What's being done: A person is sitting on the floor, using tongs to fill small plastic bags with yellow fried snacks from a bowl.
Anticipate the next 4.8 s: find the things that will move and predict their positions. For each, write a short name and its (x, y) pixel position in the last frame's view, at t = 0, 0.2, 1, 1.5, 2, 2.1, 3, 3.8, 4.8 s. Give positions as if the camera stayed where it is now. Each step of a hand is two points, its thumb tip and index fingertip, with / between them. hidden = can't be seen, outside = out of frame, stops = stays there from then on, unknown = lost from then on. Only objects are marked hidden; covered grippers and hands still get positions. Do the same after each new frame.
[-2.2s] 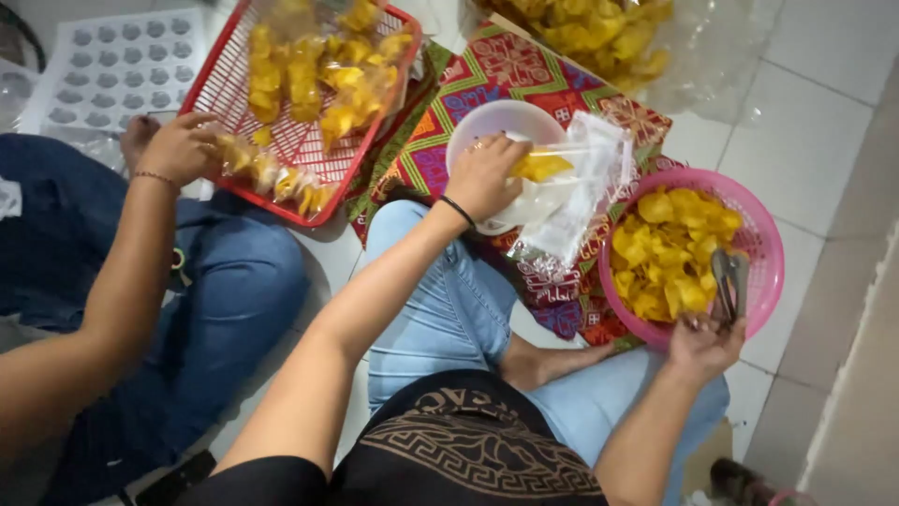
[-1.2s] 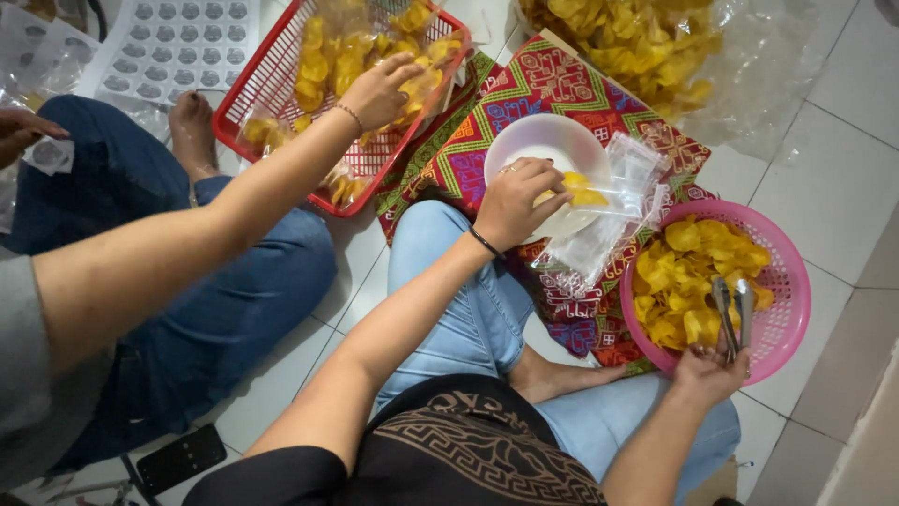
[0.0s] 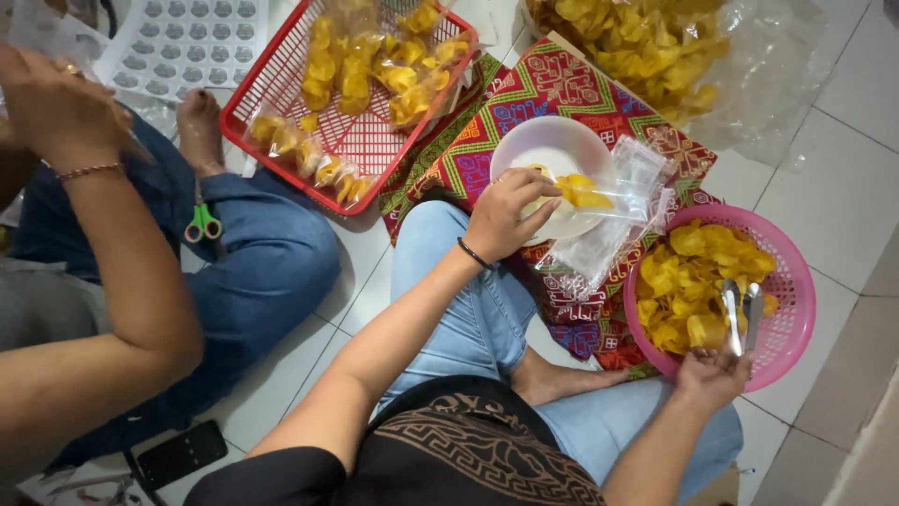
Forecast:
metal tongs: (742, 318) (742, 317) (726, 311) (715, 311) (712, 311) (712, 309) (731, 320) (750, 341) (712, 337)
small clear plastic bag of yellow chips: (580, 193) (579, 193) (563, 191) (563, 191) (563, 191) (563, 191) (563, 191) (570, 203) (553, 172)
left hand: (555, 202)/(555, 194) (551, 202)/(554, 192) (535, 209)/(527, 155) (529, 210)/(529, 157) (528, 211)/(528, 154) (528, 209)/(527, 153) (531, 200)/(531, 147) (549, 220)/(577, 173) (557, 201)/(548, 152)
right hand: (753, 357)/(742, 343) (753, 358)/(747, 345) (748, 345)/(736, 345) (738, 340)/(726, 344) (737, 341)/(726, 343) (737, 340)/(725, 343) (752, 350)/(738, 347) (761, 364)/(776, 366) (712, 340)/(723, 347)

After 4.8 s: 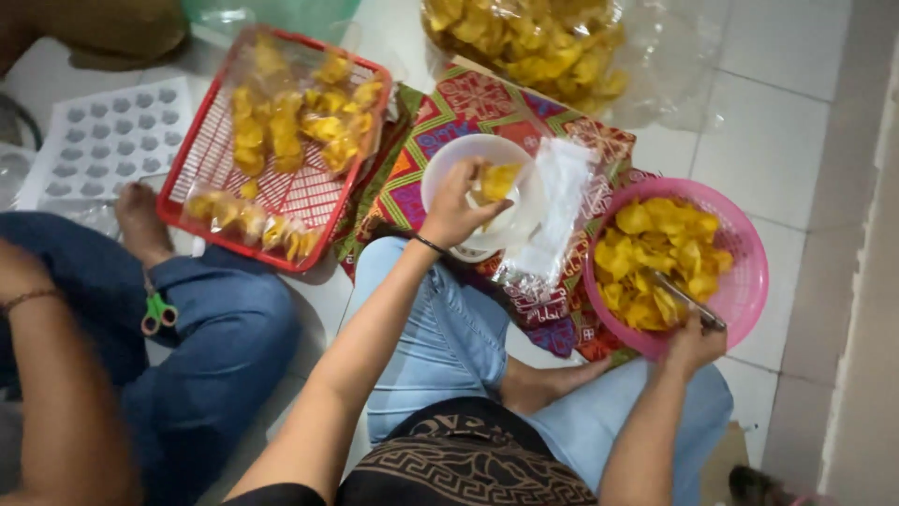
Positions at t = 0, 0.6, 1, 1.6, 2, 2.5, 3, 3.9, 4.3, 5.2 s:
metal tongs: (688, 301) (670, 285) (662, 286) (666, 279) (663, 282) (662, 283) (663, 283) (662, 287) (679, 294) (699, 305)
small clear plastic bag of yellow chips: (497, 181) (485, 182) (487, 179) (491, 181) (492, 184) (490, 186) (491, 185) (489, 184) (486, 177) (467, 174)
left hand: (508, 207)/(488, 164) (492, 207)/(475, 169) (491, 205)/(473, 163) (489, 206)/(480, 164) (487, 206)/(479, 165) (487, 209)/(478, 167) (489, 207)/(479, 166) (488, 206)/(478, 164) (487, 201)/(472, 158) (475, 194)/(467, 154)
right hand: (690, 303)/(701, 308) (679, 287)/(694, 292) (673, 288)/(688, 290) (676, 281)/(690, 285) (672, 290)/(685, 288) (672, 289)/(682, 289) (673, 289)/(684, 290) (674, 293)/(682, 295) (691, 299)/(696, 300) (707, 314)/(713, 319)

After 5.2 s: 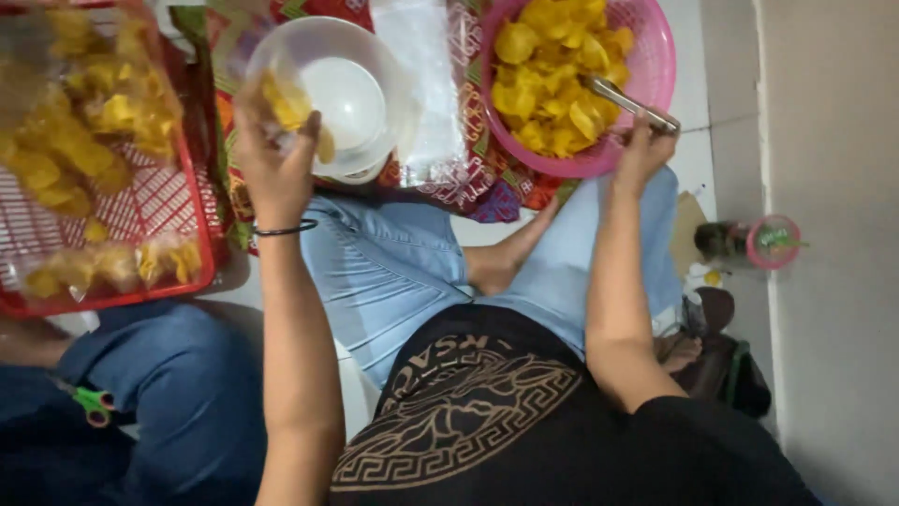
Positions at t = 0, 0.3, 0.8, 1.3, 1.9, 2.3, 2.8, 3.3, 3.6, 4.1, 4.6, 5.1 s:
metal tongs: (634, 105) (603, 105) hidden hidden (608, 114) (632, 112) (636, 97) (623, 77) (629, 94) (615, 101) (594, 80) (610, 72)
small clear plastic bag of yellow chips: (287, 104) (278, 102) (250, 79) (275, 92) (277, 89) (275, 87) (290, 87) (293, 66) (291, 62) (274, 77) (310, 77) (314, 76)
left hand: (314, 122)/(263, 79) (306, 126)/(257, 74) (266, 91)/(226, 45) (297, 105)/(271, 63) (302, 106)/(262, 58) (306, 106)/(256, 62) (316, 109)/(275, 64) (324, 92)/(282, 48) (336, 83)/(268, 45) (319, 89)/(256, 52) (353, 98)/(288, 44) (350, 107)/(298, 48)
right hand: (644, 112)/(653, 113) (610, 113)/(622, 106) (586, 92)/(588, 93) (590, 103)/(589, 100) (605, 121)/(615, 115) (629, 120)/(644, 115) (636, 109)/(655, 98) (629, 92)/(651, 68) (635, 112)/(656, 89) (616, 111)/(632, 92) (595, 89)/(608, 68) (616, 79)/(634, 62)

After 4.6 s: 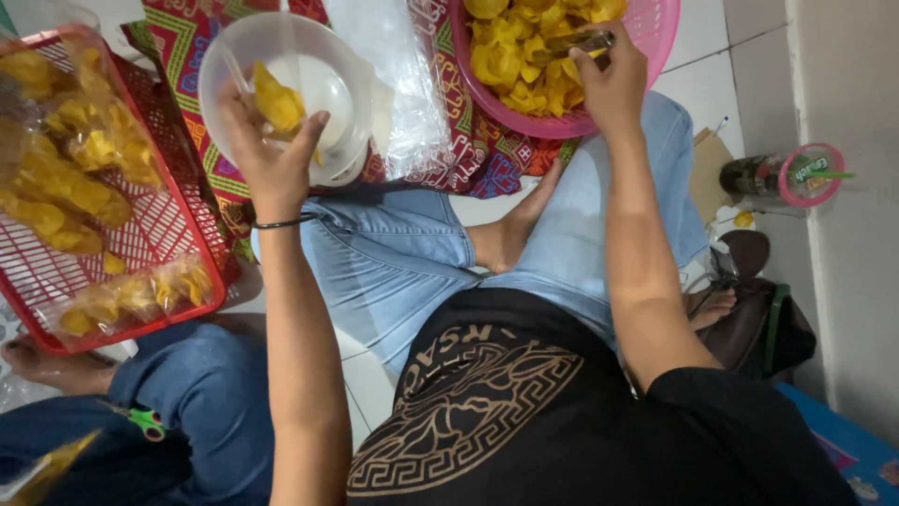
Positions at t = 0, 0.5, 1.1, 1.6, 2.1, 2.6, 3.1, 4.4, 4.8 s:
metal tongs: (573, 45) (591, 32) (611, 32) (626, 53) (592, 19) (586, 19) (584, 15) (611, 9) outside
small clear plastic bag of yellow chips: (278, 103) (280, 101) (289, 101) (297, 97) (302, 95) (320, 92) (307, 92) (308, 103) (315, 108)
left hand: (324, 114)/(250, 76) (323, 124)/(259, 79) (330, 129)/(262, 79) (334, 129)/(270, 67) (336, 131)/(281, 68) (330, 129)/(280, 66) (323, 131)/(285, 72) (337, 134)/(284, 75) (341, 136)/(294, 78)
right hand: (577, 54)/(585, 29) (599, 38)/(615, 15) (622, 32)/(630, 17) (638, 53)/(649, 40) (601, 23)/(604, 2) (602, 19)/outside (600, 8)/outside outside outside

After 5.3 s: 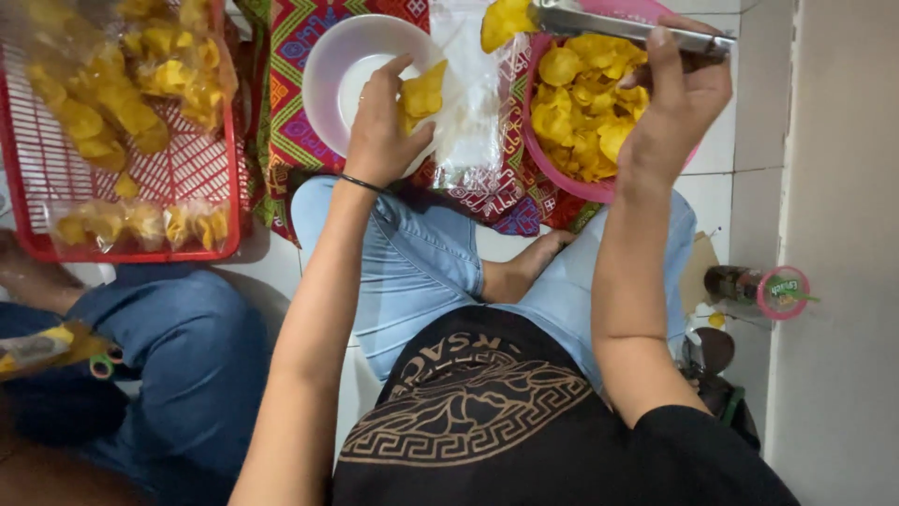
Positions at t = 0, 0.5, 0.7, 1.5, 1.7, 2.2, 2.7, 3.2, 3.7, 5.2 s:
metal tongs: (631, 28) (521, 59) (504, 64) (495, 70) (513, 57) (645, 45) (676, 94) (658, 129) (657, 128) (649, 122)
small clear plastic bag of yellow chips: (423, 94) (420, 99) (417, 100) (408, 99) (413, 90) (422, 95) (396, 96) stops
single yellow fried chip: (507, 22) (429, 78) hidden hidden hidden hidden hidden hidden hidden hidden
left hand: (426, 127)/(408, 57) (426, 128)/(405, 62) (430, 129)/(406, 64) (423, 124)/(405, 67) (418, 121)/(399, 65) (405, 119)/(407, 74) (445, 213)/(432, 181) (433, 214)/(397, 163) stops
right hand: (661, 38)/(671, 25) (535, 55)/(546, 42) (517, 63)/(528, 49) (514, 71)/(525, 50) (532, 61)/(547, 34) (679, 61)/(695, 39) (701, 104)/(712, 94) (678, 136)/(687, 138) (675, 136)/(687, 136) (663, 129)/(679, 127)

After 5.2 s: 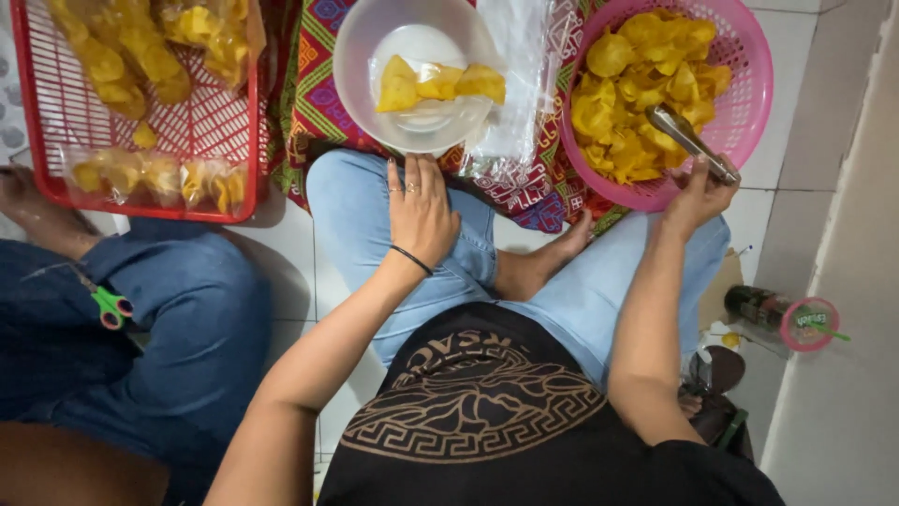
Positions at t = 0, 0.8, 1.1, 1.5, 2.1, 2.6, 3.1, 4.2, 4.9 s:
metal tongs: (692, 143) (696, 147) (695, 145) (697, 140) (698, 139) (696, 144) (695, 143) (595, 216) (566, 209)
small clear plastic bag of yellow chips: (441, 84) (441, 84) (441, 84) (436, 71) (464, 38) (151, 64) (217, 53) (245, 69) (245, 69)
left hand: (456, 216)/(428, 158) (476, 206)/(471, 164) (472, 130)/(458, 55) (481, 97)/(482, 22) (462, 56)/(449, 14) (103, 32)/(64, 28) (209, 92)/(196, 52) (545, 240)/(524, 169) (559, 207)/(558, 153)
right hand: (707, 154)/(723, 154) (710, 158)/(723, 158) (711, 158)/(724, 156) (712, 152)/(728, 153) (714, 150)/(727, 153) (710, 153)/(723, 159) (709, 153)/(721, 155) (617, 242)/(631, 213) (544, 267)/(542, 226)

